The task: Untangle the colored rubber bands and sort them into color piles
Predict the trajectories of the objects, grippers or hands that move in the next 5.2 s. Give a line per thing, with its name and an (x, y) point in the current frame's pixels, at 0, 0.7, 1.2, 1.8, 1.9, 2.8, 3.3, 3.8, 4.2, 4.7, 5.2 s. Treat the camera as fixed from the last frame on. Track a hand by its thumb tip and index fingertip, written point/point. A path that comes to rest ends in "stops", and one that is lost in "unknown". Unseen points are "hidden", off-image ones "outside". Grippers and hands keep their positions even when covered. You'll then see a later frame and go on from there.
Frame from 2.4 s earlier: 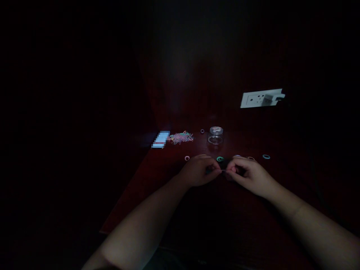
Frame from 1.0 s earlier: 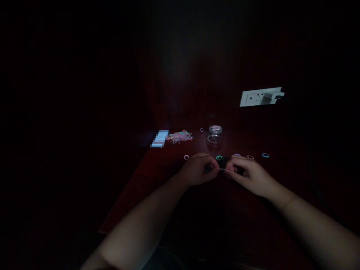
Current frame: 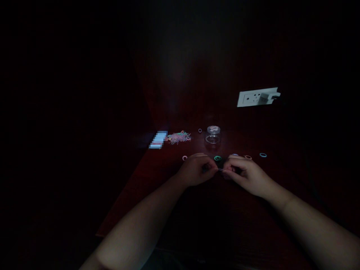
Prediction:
thin purple rubber band: (220, 170) (220, 168) (220, 168) (234, 161) (246, 161) (256, 170) hidden hidden hidden hidden hidden
left hand: (217, 169)/(215, 170) (217, 170)/(215, 170) (216, 168)/(215, 169) (213, 168)/(212, 170) (212, 168)/(210, 169) (211, 168)/(209, 170) (210, 167)/(209, 169) (211, 167)/(209, 169) (197, 152)/(196, 155) (177, 144)/(180, 144) (178, 151)/(180, 148)
right hand: (224, 170)/(228, 176) (224, 171)/(228, 174) (225, 170)/(227, 174) (239, 163)/(242, 168) (249, 163)/(251, 166) (260, 170)/(259, 172) (260, 164)/(258, 167) (254, 168)/(258, 172) (258, 160)/(255, 162) (252, 160)/(249, 162) (256, 154)/(250, 155)

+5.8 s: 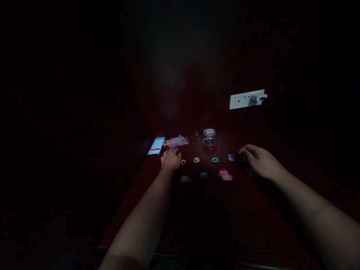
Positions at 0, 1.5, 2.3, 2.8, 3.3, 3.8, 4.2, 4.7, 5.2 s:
thin purple rubber band: (176, 152) (218, 167) stops
left hand: (180, 152)/(178, 149) (214, 167)/(216, 166) (216, 169)/(216, 167) (216, 167)/(216, 168) (216, 167)/(216, 168) (217, 171)/(217, 171) stops
right hand: (244, 152)/(239, 155) (221, 166)/(222, 171) (222, 166)/(223, 171) (221, 167)/(223, 172) (221, 166)/(223, 173) (222, 165)/(222, 172) (222, 167)/(224, 172) (220, 171)/(221, 172) (222, 168)/(224, 173)

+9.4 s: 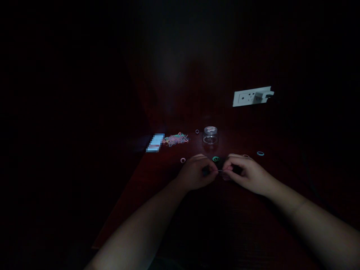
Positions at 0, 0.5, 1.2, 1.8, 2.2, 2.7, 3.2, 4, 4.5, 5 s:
thin purple rubber band: (220, 171) (221, 171) (221, 172) (221, 172) (221, 173) (221, 172) (221, 171) (223, 169) (246, 158) (254, 164)
right hand: (225, 170)/(226, 174) (225, 171)/(227, 174) (223, 172)/(227, 176) (223, 172)/(227, 177) (223, 172)/(228, 177) (225, 172)/(225, 174) (225, 169)/(227, 174) (226, 168)/(228, 172) (250, 157)/(250, 160) (256, 166)/(256, 168)

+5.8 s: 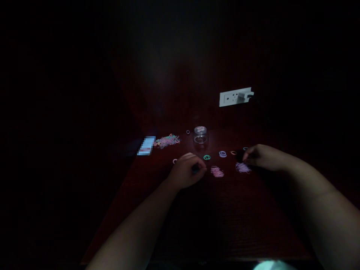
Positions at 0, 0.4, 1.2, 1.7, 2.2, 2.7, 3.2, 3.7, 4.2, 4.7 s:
left hand: (205, 169)/(205, 169) (206, 169)/(205, 169) (201, 165)/(200, 166) (162, 151)/(161, 145) (162, 154)/(161, 146) (163, 153)/(159, 146) (161, 153)/(159, 148) (161, 153)/(161, 151) (159, 149)/(162, 147) (160, 148)/(160, 147)
right hand: (245, 162)/(244, 164) (242, 168)/(237, 162) (243, 172)/(238, 165) (229, 152)/(232, 157) (226, 152)/(228, 158) (223, 153)/(225, 158) (223, 153)/(225, 160) (222, 155)/(224, 160) stops

